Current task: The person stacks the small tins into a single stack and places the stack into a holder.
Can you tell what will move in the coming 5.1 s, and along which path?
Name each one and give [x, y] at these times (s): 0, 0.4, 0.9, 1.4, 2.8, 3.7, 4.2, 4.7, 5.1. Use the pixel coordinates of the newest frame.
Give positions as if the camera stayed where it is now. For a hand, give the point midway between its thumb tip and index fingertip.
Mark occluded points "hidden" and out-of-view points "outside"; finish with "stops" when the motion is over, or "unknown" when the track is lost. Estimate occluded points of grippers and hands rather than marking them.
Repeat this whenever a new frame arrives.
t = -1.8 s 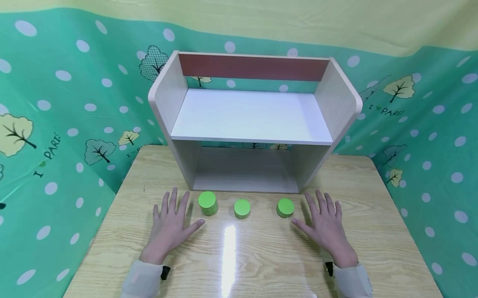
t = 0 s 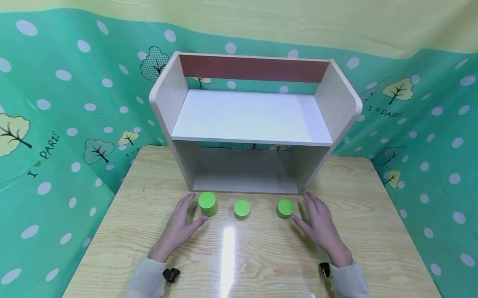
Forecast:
right hand: [297, 207] [296, 208] [293, 207] [291, 208] [286, 207] stops

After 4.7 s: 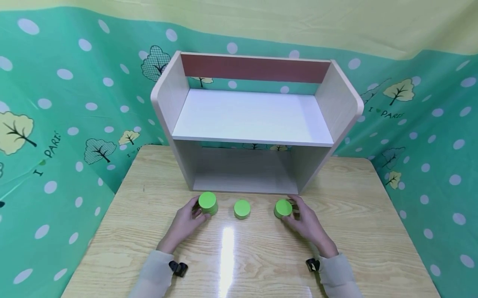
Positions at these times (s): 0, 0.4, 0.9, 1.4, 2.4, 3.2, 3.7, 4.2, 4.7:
small green round tin: [283, 209] [282, 208] [278, 207] [271, 203] [251, 202] [236, 198] [221, 196] [208, 195] [207, 197]
right hand: [284, 208] [283, 207] [279, 204] [271, 201] [250, 200] [234, 197] [219, 194] [206, 193] [203, 194]

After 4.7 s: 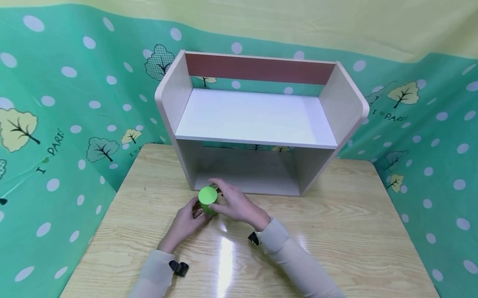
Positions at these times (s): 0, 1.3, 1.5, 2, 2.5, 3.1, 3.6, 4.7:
right hand: [205, 194] [205, 195] [206, 195] [215, 193] [223, 194] [233, 197] [238, 201] [239, 206]

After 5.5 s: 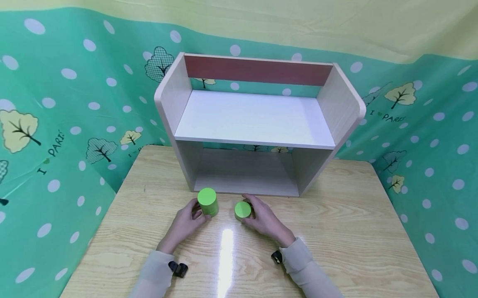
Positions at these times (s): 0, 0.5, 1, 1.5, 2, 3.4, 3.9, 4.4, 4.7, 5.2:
small green round tin: [243, 210] [243, 211] [242, 210] [242, 209] [241, 208] [237, 198] [233, 194] [227, 191] [222, 190] [217, 190]
right hand: [239, 208] [239, 209] [239, 207] [239, 207] [238, 206] [235, 195] [231, 191] [224, 187] [219, 187] [212, 187]

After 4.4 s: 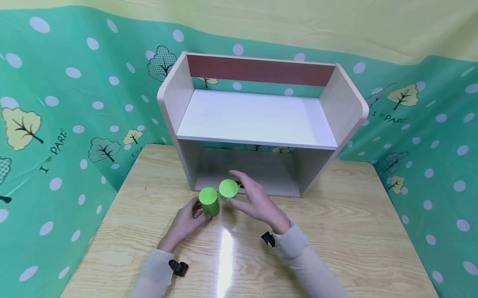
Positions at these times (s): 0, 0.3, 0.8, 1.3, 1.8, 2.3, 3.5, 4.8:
small green round tin: [229, 190] [223, 189] [218, 190] [212, 190] [208, 193] stops
right hand: [226, 187] [220, 186] [214, 186] [208, 187] [204, 188] [203, 188] [219, 198] [211, 201]

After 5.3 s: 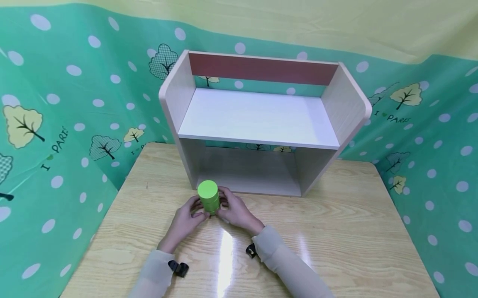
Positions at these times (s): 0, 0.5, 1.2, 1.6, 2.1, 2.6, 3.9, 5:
tall green round tin: [211, 210] [211, 211] [214, 208] [220, 207] [228, 208] [237, 207] [252, 198] [254, 183]
small green round tin: [208, 191] [207, 192] [212, 190] [217, 189] [227, 189] [239, 188] [255, 175] [259, 154]
small green round tin: [210, 203] [210, 203] [213, 201] [219, 201] [228, 201] [238, 200] [254, 189] [257, 171]
left hand: [202, 206] [202, 207] [206, 206] [211, 205] [221, 205] [230, 203] [243, 193] [245, 179]
right hand: [211, 201] [211, 201] [215, 200] [220, 201] [229, 201] [240, 200] [255, 193] [259, 178]

